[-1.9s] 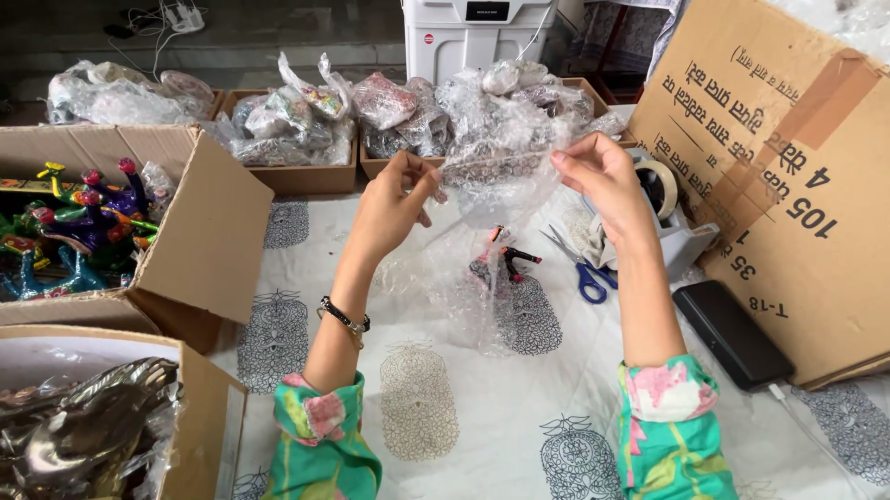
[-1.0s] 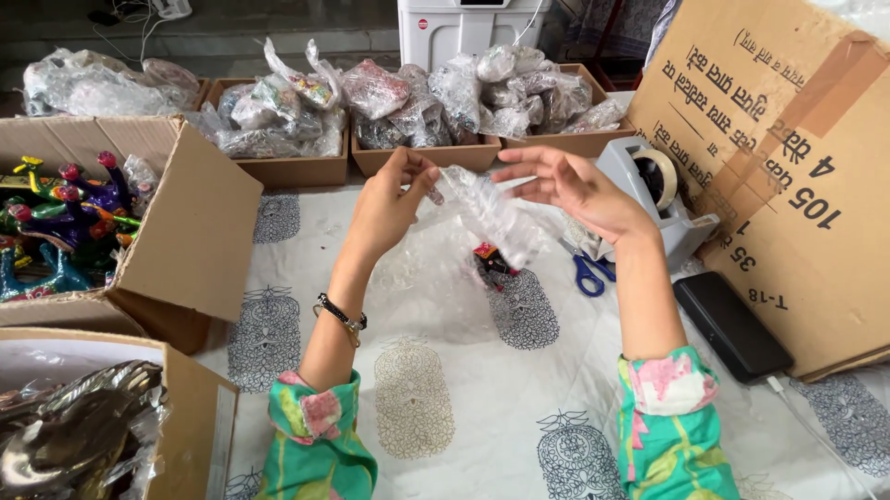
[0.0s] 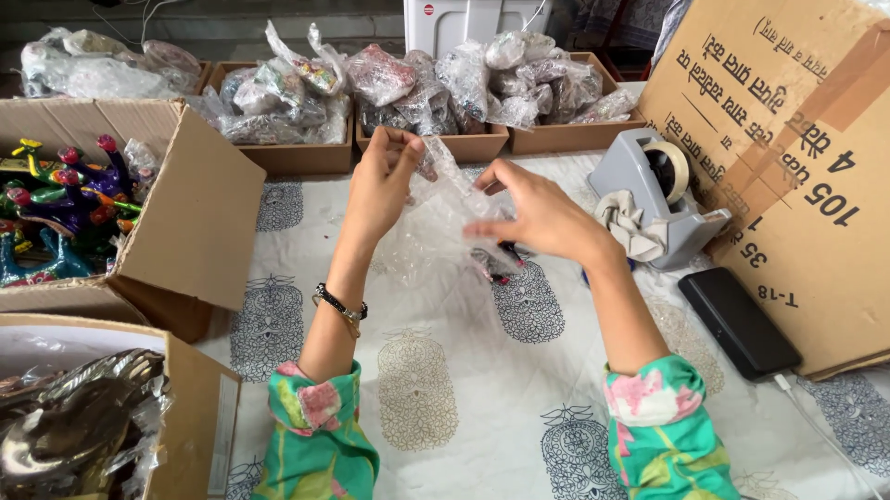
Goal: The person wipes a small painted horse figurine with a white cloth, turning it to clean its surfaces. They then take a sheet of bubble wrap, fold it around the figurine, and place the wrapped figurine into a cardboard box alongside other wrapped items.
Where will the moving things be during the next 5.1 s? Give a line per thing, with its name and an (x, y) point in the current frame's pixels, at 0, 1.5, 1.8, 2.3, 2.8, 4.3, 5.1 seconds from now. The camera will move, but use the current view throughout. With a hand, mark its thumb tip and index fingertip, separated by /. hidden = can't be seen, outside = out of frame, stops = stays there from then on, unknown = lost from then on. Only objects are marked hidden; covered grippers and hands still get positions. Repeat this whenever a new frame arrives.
clear bubble wrap sheet: (442, 225) (494, 242) (486, 236) (476, 257) (476, 256) (445, 232) (448, 231)
left hand: (418, 141)/(410, 147) (382, 200)/(377, 197) (375, 203)/(375, 192) (367, 221)/(364, 210) (364, 192)/(353, 185) (439, 164)/(432, 164) (464, 177)/(453, 172)
right hand: (472, 234)/(483, 184) (618, 140)/(615, 147) (603, 165)/(606, 169) (577, 191)/(585, 194) (568, 186)/(567, 190) (495, 212)/(502, 202) (482, 213)/(491, 206)

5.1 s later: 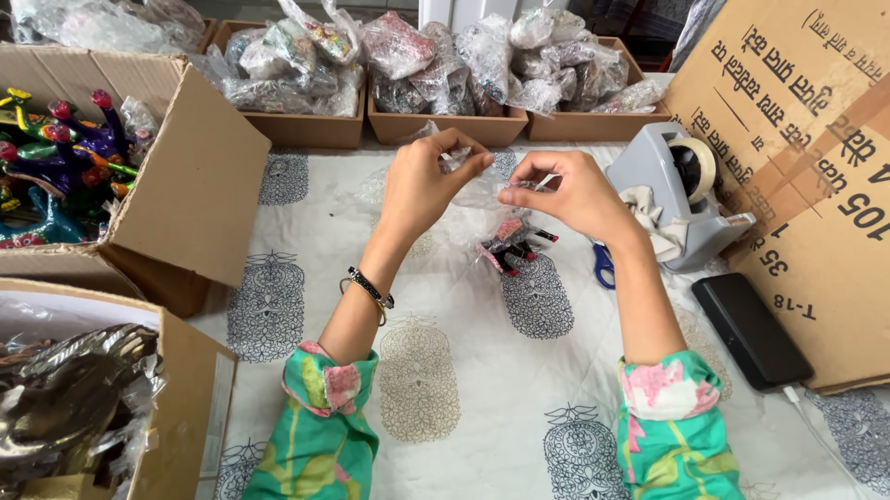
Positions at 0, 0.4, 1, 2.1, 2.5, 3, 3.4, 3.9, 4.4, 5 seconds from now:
clear bubble wrap sheet: (466, 215) (461, 217) (452, 215) (453, 218) (463, 215) (470, 212) (468, 212) (468, 201) (477, 206) (482, 205)
left hand: (489, 158)/(476, 153) (491, 171)/(477, 180) (467, 150)/(454, 157) (479, 159)/(461, 156) (481, 157)/(457, 158) (485, 156)/(463, 162) (480, 161)/(459, 164) (446, 165)/(426, 161) (455, 174)/(436, 171) (459, 176)/(441, 174)
right hand: (505, 198)/(513, 192) (497, 197)/(503, 184) (485, 207)/(492, 194) (479, 198)/(482, 185) (503, 191)/(506, 178) (518, 180)/(522, 166) (529, 200)/(529, 185) (720, 87)/(725, 76) outside outside

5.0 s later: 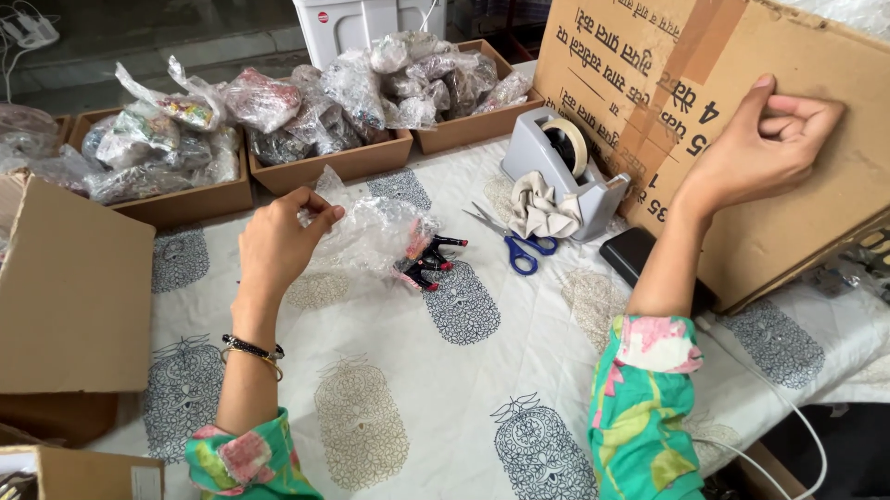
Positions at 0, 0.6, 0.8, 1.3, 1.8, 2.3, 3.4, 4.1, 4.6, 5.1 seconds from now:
clear bubble wrap sheet: (373, 233) (369, 220) (377, 233) (393, 234) (386, 226) (384, 243) (411, 268) (402, 286) (385, 268) (389, 261)
left hand: (340, 212)/(324, 214) (364, 197)/(343, 193) (352, 190)/(333, 177) (342, 185)/(337, 183) (333, 182)/(327, 195) (336, 187)/(335, 195) (337, 240)/(335, 247) (346, 244)/(348, 235) (353, 232)/(335, 194) (371, 235)/(344, 188)
right hand: (766, 85)/(774, 113) (364, 224)/(365, 163) (387, 220)/(383, 196) (398, 177)/(397, 174) (414, 158)/(409, 153) (418, 157)/(413, 151) (473, 140)/(476, 134) (375, 251)/(358, 174) (374, 230)/(373, 187) (378, 191)/(382, 185)

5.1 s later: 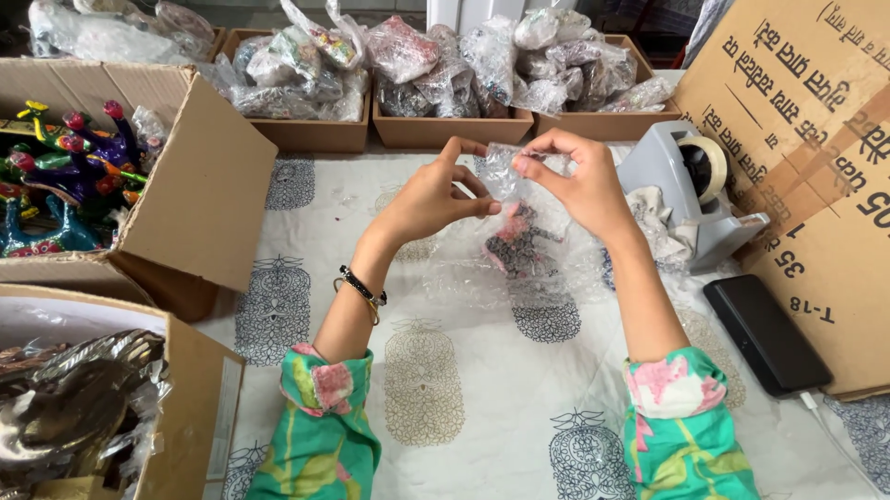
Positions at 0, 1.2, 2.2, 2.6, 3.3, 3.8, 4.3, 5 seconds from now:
clear bubble wrap sheet: (508, 236) (487, 231) (470, 208) (491, 209) (486, 196) (501, 191) (499, 197) (503, 187)
left hand: (499, 206)/(482, 153) (457, 155)/(452, 164) (394, 121)/(364, 105) (450, 120)/(422, 125) (494, 236)/(475, 202) (487, 270)/(466, 204) (451, 281)/(442, 212) (453, 243)/(450, 222)
right hand: (519, 164)/(523, 160) (511, 183)/(524, 175) (541, 172)/(548, 171) (550, 173)/(555, 176) (555, 184)/(561, 187) (561, 196)/(568, 200) (563, 210)/(574, 208) (562, 217)/(570, 213)

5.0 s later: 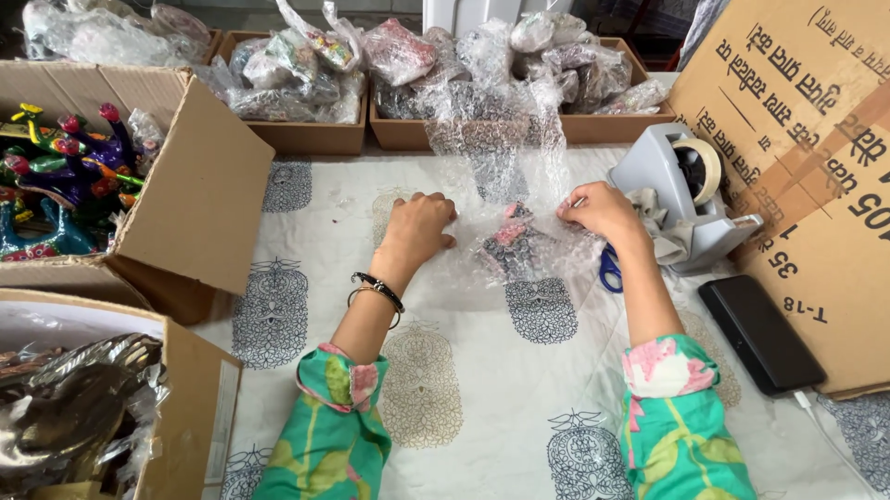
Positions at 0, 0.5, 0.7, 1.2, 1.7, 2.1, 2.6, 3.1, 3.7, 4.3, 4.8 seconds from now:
clear bubble wrap sheet: (501, 187) (484, 214) (481, 216) (486, 223) (489, 237) (480, 252) (512, 268) (527, 247) (536, 255) (516, 246) (508, 262)
small black painted horse figurine: (516, 239) (516, 239) (516, 239) (531, 244) (603, 192) (533, 189) (524, 292) (531, 290) (536, 286) (536, 292) (532, 292)
left hand: (452, 244)/(448, 223) (426, 221)/(422, 206) (436, 230)/(449, 223) (438, 259)/(439, 223) (441, 260)/(434, 224) (461, 285)/(437, 263) (536, 376)/(500, 322) (474, 306)/(454, 269) (501, 309)/(504, 263) (467, 320)/(475, 229) (439, 283)/(446, 267)
right hand: (560, 217)/(567, 212) (561, 216)/(556, 210) (546, 223)/(540, 211) (554, 225)/(546, 209) (617, 175)/(623, 155) (560, 166)/(557, 141) (551, 275)/(548, 259) (550, 284)/(554, 258) (552, 285)/(554, 257) (551, 290)/(561, 263) (486, 420)/(472, 355)

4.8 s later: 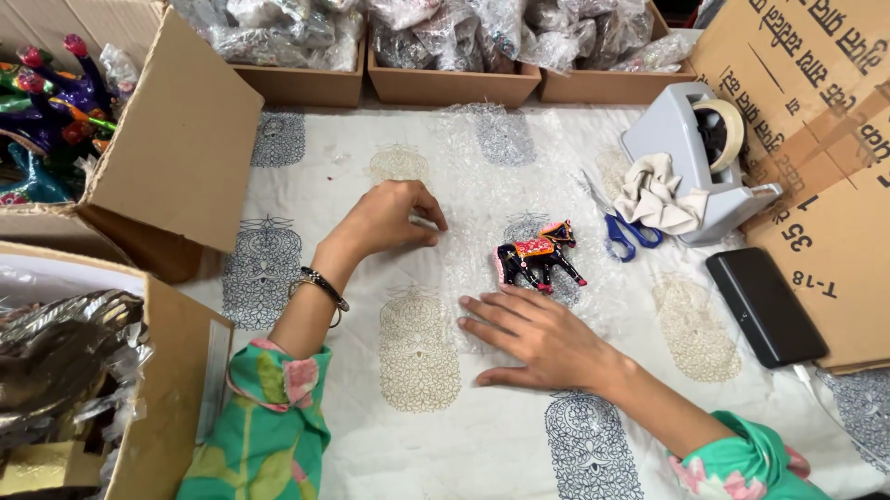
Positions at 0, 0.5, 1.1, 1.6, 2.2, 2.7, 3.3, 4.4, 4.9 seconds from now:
clear bubble wrap sheet: (508, 222) (510, 222) (508, 220) (507, 219) (504, 221) (499, 226) (496, 220) (515, 215) (490, 210)
small black painted horse figurine: (537, 257) (537, 257) (537, 257) (537, 257) (537, 257) (524, 259) (521, 259) (526, 270) (513, 260)
left hand: (433, 242)/(441, 225) (433, 229)/(434, 221) (430, 207)/(427, 205) (347, 152)/(339, 152) (361, 178)/(351, 156) (480, 296)/(478, 213) (457, 312)/(480, 199) (476, 310)/(509, 279) (500, 300)/(510, 290)
right hand: (478, 385)/(466, 319) (479, 389)/(467, 325) (480, 389)/(468, 324) (478, 391)/(468, 326) (476, 386)/(466, 325) (521, 284)/(528, 234) (511, 290)/(522, 238) (514, 300)/(527, 244) (532, 298)/(527, 263)

